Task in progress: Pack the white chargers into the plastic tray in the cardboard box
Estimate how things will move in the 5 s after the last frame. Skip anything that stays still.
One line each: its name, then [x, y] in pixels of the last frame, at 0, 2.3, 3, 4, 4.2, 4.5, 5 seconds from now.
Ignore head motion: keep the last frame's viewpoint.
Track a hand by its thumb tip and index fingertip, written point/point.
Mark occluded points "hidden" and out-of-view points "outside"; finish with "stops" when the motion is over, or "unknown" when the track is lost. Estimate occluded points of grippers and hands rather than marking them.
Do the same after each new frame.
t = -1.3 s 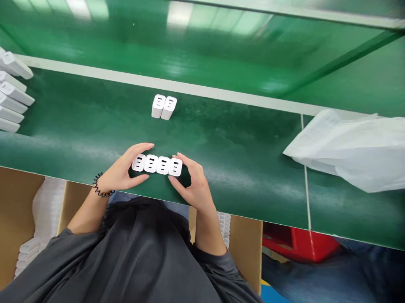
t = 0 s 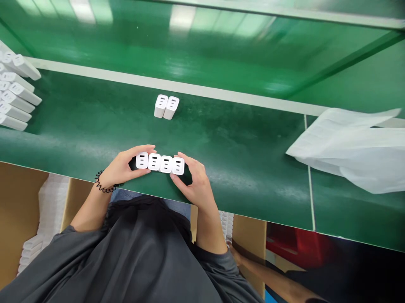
bunch of three white chargers: [154, 162] [156, 162] [159, 172] [157, 171] [157, 172] [156, 172] [155, 164]
white charger: [178, 166] [177, 166] [184, 178] [185, 177] [184, 177] [184, 176] [176, 167]
right hand: [174, 173]/[176, 154] [172, 174]/[176, 155] [179, 178]/[188, 163] [175, 181]/[187, 161] [174, 185]/[187, 164] [173, 185]/[185, 163] [172, 175]/[176, 157]

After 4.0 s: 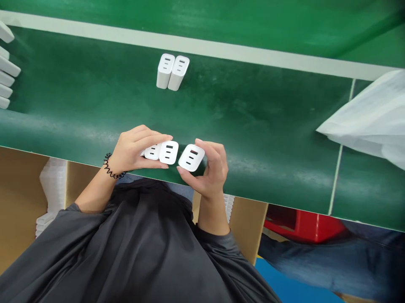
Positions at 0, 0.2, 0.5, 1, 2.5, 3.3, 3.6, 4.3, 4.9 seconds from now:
bunch of three white chargers: [158, 151] [158, 153] [157, 153] [156, 144] [144, 172] [43, 249] [18, 233] [52, 213] [52, 211]
white charger: [191, 158] [190, 158] [190, 157] [180, 148] [146, 129] [41, 212] [14, 211] hidden hidden
left hand: [170, 168]/[172, 140] [169, 171]/[170, 142] [169, 170]/[170, 142] [167, 154]/[168, 131] [130, 123]/[156, 141] [38, 239]/[56, 207] [47, 258]/[47, 248] [18, 279]/[15, 275] [18, 277]/[18, 273]
right hand: [179, 163]/[194, 138] [177, 167]/[194, 142] [177, 168]/[192, 141] [175, 156]/[180, 135] [154, 188]/[171, 155] [72, 227]/[29, 228] [46, 214]/[14, 216] [56, 211]/[59, 216] [57, 204]/[57, 206]

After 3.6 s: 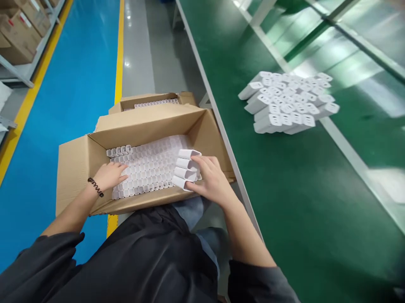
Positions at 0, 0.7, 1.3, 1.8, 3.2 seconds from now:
bunch of three white chargers: [184, 173] [140, 149] [141, 147] [146, 145] [153, 141]
left hand: [129, 176]/[129, 167] [103, 154]/[102, 148] [105, 153]/[104, 149] [104, 153]/[104, 148] [185, 161]/[186, 151]
right hand: [188, 179]/[187, 159] [142, 151]/[136, 153] [147, 149]/[143, 148] [149, 153]/[149, 150] [234, 163]/[230, 151]

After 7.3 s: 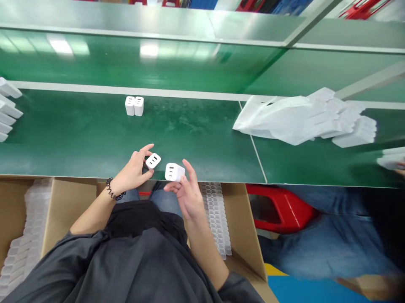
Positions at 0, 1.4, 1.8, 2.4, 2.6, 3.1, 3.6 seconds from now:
pair of white chargers: [165, 167] [159, 167] [159, 167] [159, 168] [159, 168] [153, 150] [157, 115]
left hand: [152, 170]/[155, 149] [163, 176]/[163, 157] [164, 177]/[165, 157] [163, 177]/[165, 159] [163, 175]/[165, 160] [159, 158]/[156, 143] [160, 121]/[158, 106]
right hand: [183, 174]/[182, 163] [158, 175]/[163, 162] [158, 176]/[163, 161] [163, 177]/[162, 163] [162, 177]/[162, 162] [153, 166]/[163, 147] [150, 123]/[155, 107]

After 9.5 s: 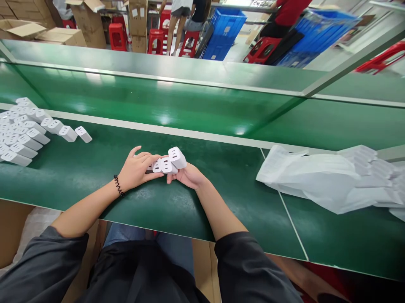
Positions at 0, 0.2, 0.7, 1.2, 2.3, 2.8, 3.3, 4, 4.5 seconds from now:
row of white chargers: [166, 163] [168, 162] [167, 160] [166, 164] [160, 173] [158, 174] [159, 174] [151, 177] [149, 178]
left hand: [163, 173]/[160, 159] [161, 172]/[161, 159] [165, 173]/[162, 152] [167, 173]/[164, 160] [165, 182]/[159, 168] [163, 185]/[158, 160] [148, 175]/[163, 162] [133, 181]/[142, 160] [131, 175]/[141, 166]
right hand: [172, 158]/[162, 162] [175, 156]/[168, 158] [176, 157]/[168, 157] [177, 159]/[171, 159] [171, 182]/[177, 169] [164, 185]/[159, 165] [166, 183]/[161, 168] [157, 189]/[153, 169] [153, 188]/[151, 172]

